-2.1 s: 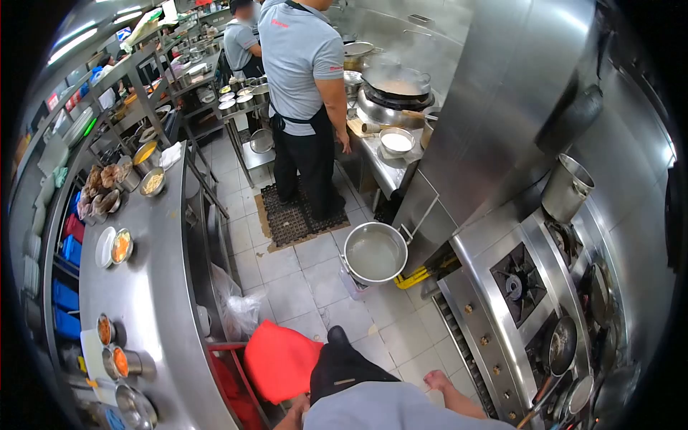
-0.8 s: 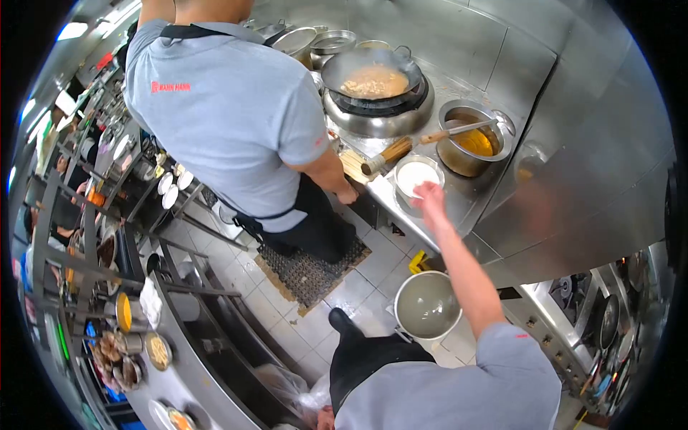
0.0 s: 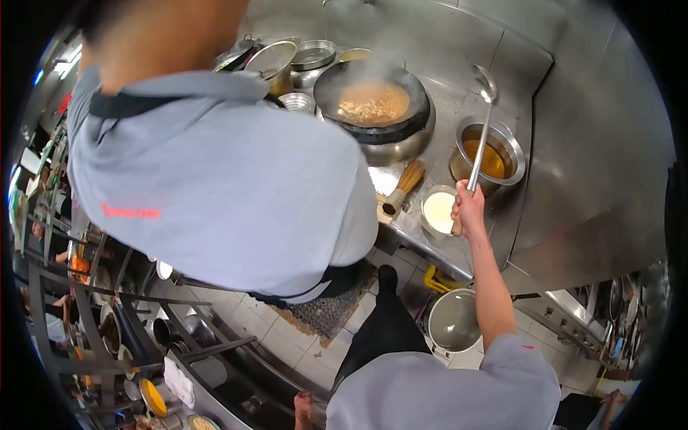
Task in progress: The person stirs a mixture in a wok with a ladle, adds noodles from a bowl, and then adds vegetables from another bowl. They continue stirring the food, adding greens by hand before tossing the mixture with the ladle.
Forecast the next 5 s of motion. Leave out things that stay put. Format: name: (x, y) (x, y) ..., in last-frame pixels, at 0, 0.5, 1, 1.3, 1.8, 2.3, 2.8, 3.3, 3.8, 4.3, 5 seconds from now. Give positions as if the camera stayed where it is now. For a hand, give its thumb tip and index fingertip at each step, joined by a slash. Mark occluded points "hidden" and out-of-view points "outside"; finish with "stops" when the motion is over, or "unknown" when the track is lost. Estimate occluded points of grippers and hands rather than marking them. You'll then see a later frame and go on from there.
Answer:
long steel ladle with wooden handle: (480, 148) (403, 89) (387, 96) (414, 104) (376, 123) (382, 126) (399, 112) (383, 116) (370, 104) (364, 110) (367, 125)
folded orange cloth: hidden hidden (251, 272) (251, 272) (251, 272) (251, 272) (235, 244) (276, 227) (289, 217) (290, 216) (321, 190)
left hand: (307, 390)/(310, 390) (324, 329)/(327, 329) (320, 340)/(324, 340) (318, 339)/(321, 339) (302, 305)/(302, 308) (269, 204)/(282, 201) (236, 177)/(241, 174) (267, 165)/(275, 163) (256, 165)/(266, 161) (258, 171)/(267, 168) (290, 155)/(292, 150)
right hand: (461, 183)/(463, 185) (409, 105)/(413, 105) (421, 104)/(411, 88) (447, 133)/(444, 112) (393, 147)/(393, 138) (407, 154)/(409, 142) (413, 138)/(419, 122) (396, 143)/(403, 132) (365, 127)/(378, 115) (355, 142)/(368, 126) (296, 153)/(312, 148)

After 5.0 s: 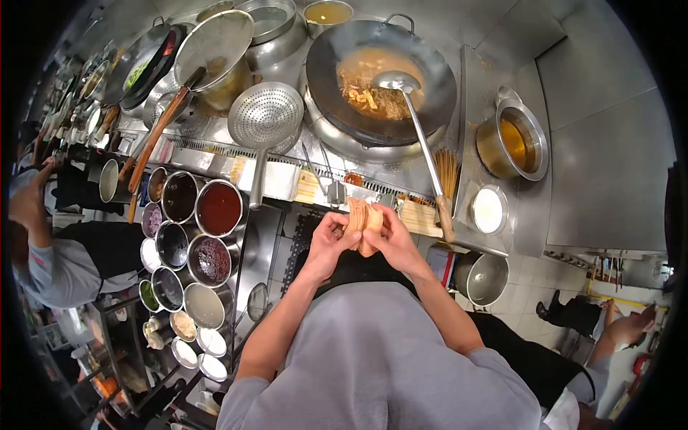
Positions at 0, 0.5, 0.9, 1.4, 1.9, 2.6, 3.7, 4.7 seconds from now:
long steel ladle with wooden handle: (424, 146) (424, 146) (424, 146) (424, 146) (421, 134) (432, 132) (424, 105) (439, 127)
folded orange cloth: (364, 225) (360, 246) (363, 238) (361, 198) stops
left hand: (356, 232)/(349, 218) (361, 243)/(361, 228) (356, 236)/(357, 231) (322, 248)/(323, 251) (277, 293)/(276, 295) (295, 290)/(298, 288) (300, 285)/(300, 284) (289, 275)/(293, 277)
right hand: (370, 233)/(375, 206) (372, 240)/(365, 230) (367, 229)/(367, 227) (366, 190)/(375, 186) (435, 181)/(444, 164) (457, 172)/(458, 159) (451, 144)/(454, 129) (465, 160)/(470, 152)

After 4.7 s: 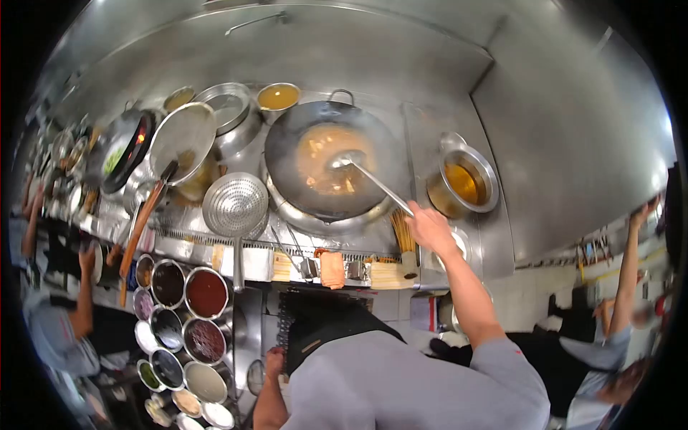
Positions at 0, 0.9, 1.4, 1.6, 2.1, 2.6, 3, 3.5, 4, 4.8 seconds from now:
long steel ladle with wooden handle: (387, 191) (382, 202) (372, 200) (379, 192) (376, 188) (377, 201) (375, 198) (384, 188) (383, 204) (388, 213)
left hand: (280, 348)/(283, 349) (273, 352)/(277, 352) (272, 337)/(273, 339) (298, 331)/(298, 331) (342, 335)/(339, 334) (332, 418)/(332, 419) (333, 404)/(332, 405) (317, 382)/(316, 381) (296, 395)/(299, 393) (356, 413)/(356, 412)
right hand: (411, 217)/(414, 208) (405, 237)/(409, 232) (396, 228)/(399, 221) (405, 226)/(406, 217) (402, 226)/(404, 210) (379, 344)/(382, 341) (417, 241)/(422, 223) (419, 233)/(416, 214) (398, 238)/(396, 226) (395, 236)/(393, 214)

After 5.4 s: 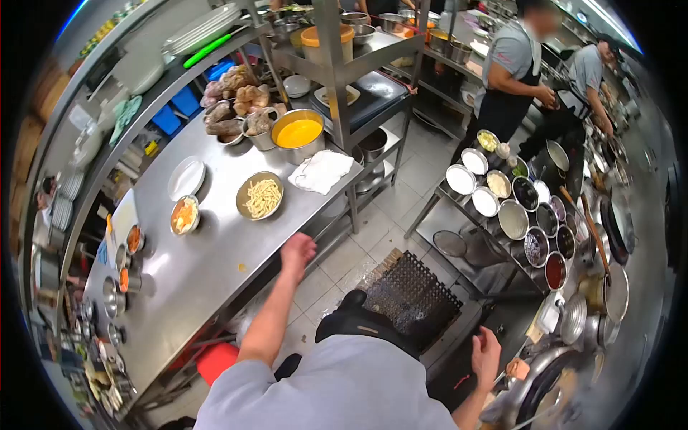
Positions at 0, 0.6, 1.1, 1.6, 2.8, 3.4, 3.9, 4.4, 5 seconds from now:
long steel ladle with wooden handle: (546, 412) (546, 412) (544, 424) outside outside (530, 425) stops
steel noodle bowl: (260, 197) (275, 191) (466, 202) (597, 357) (607, 368) (535, 297) (382, 267) (238, 202) (223, 166)
thick yellow noodles: (262, 198) (275, 192) (471, 208) (593, 352) (559, 390) stops
left hand: (305, 237)/(307, 237) (269, 206)/(272, 205) (452, 219)/(455, 220) (596, 340)/(595, 338) (600, 357)/(600, 355) (534, 296)/(531, 297) (360, 270)/(354, 274) (234, 220)/(235, 219) (337, 310)/(331, 308)
right hand: (478, 336)/(484, 327) (517, 401)/(528, 404) outside outside outside (521, 402)/(525, 399) (436, 362)/(434, 363) (394, 288)/(396, 286) (420, 357)/(420, 360)

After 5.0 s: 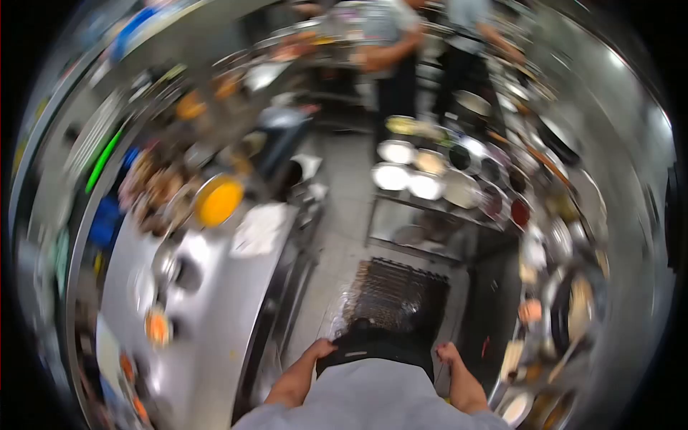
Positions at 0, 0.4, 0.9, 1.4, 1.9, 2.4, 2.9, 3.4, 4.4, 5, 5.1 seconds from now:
long steel ladle with wooden handle: (568, 353) (568, 353) (568, 353) (568, 353) (568, 353) (568, 353) (568, 353) (568, 353) (582, 321) (572, 355) (565, 358)
left hand: (337, 347)/(331, 347) (326, 318)/(323, 322) (433, 327)/(431, 321) (436, 304)/(434, 301) (397, 259)/(394, 255) (431, 263)/(427, 261) (410, 254)/(404, 251) (412, 259)/(409, 257) (396, 281)/(393, 284) (417, 278)/(414, 277) (418, 275)/(414, 273)
right hand: (434, 347)/(436, 350) (430, 368)/(426, 371) (431, 392)/(428, 394) (413, 395)/(408, 395) (408, 372)/(405, 371) (412, 357)/(410, 357) (416, 357)/(414, 357) (516, 359)/(513, 361) (577, 354)/(584, 347) (566, 379)/(572, 379) (561, 382)/(567, 381)

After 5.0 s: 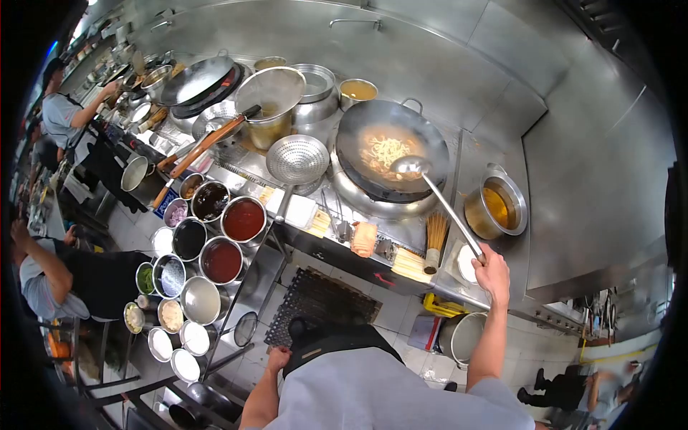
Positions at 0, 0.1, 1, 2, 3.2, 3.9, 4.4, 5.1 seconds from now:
long steel ladle with wooden handle: (447, 209) (445, 217) (428, 198) (421, 171) (420, 189) stops
left hand: (290, 350)/(288, 350) (287, 349)/(285, 348) (281, 349)/(282, 349) (277, 346)/(277, 347) (306, 321)/(301, 321) (313, 348)/(306, 348) (338, 332)/(331, 333) (367, 327)/(362, 332)
right hand: (475, 256)/(480, 242) (474, 260)/(479, 245) (424, 230)/(427, 227) (428, 207)/(436, 194) (406, 342)/(404, 344) (390, 282)/(393, 279) (391, 280)/(391, 280) (389, 275)/(390, 276)

